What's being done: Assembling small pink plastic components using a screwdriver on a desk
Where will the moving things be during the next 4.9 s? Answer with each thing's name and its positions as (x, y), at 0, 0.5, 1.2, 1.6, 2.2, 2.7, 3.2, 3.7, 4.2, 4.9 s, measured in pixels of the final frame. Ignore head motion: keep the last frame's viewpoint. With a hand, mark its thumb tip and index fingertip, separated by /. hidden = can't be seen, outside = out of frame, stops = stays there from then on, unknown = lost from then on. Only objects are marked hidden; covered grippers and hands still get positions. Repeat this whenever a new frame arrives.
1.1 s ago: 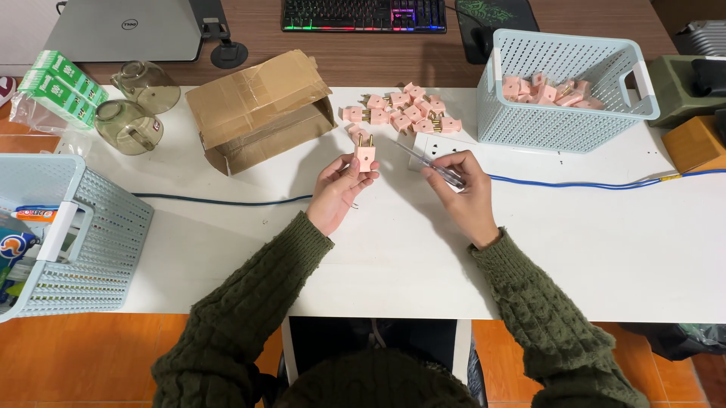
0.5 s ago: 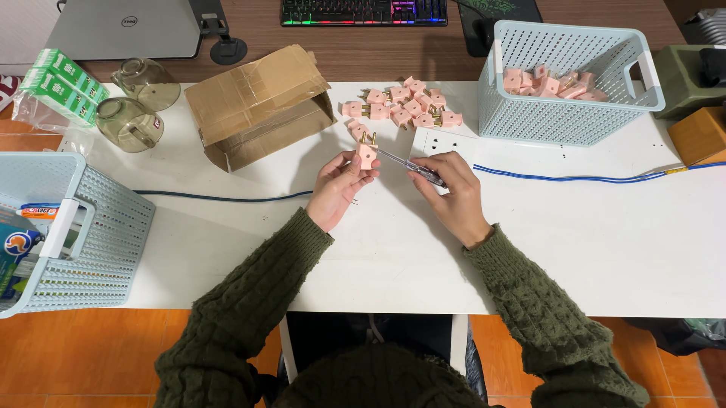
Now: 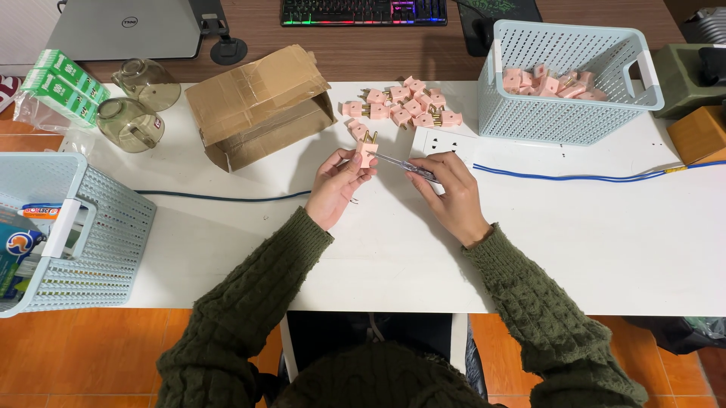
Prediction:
right hand: (411, 173)/(412, 161) (405, 178)/(409, 167) (408, 177)/(410, 169) (408, 177)/(410, 168) (408, 177)/(410, 166) (406, 178)/(409, 168) (407, 178)/(407, 169) (408, 171)/(406, 165) (402, 172)/(405, 167) (405, 170)/(400, 169)

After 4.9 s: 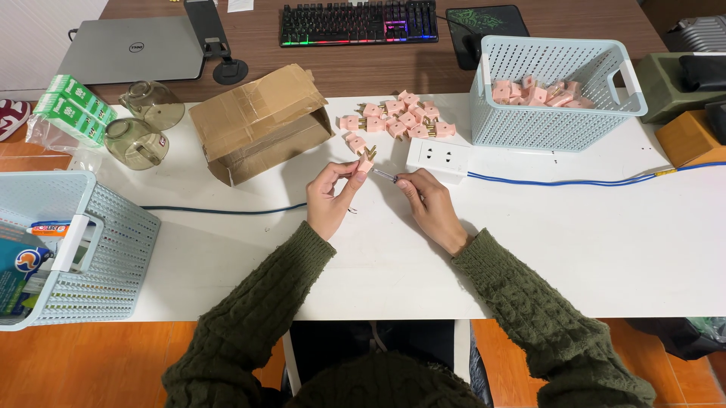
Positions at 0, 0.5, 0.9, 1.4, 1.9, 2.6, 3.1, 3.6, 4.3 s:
right hand: (400, 180)/(395, 179) (399, 181)/(394, 177) (395, 185)/(402, 178) (394, 187)/(401, 177) (390, 189)/(399, 176) (393, 186)/(400, 180) (393, 187)/(399, 181) (391, 192)/(401, 181) (391, 187)/(389, 193)

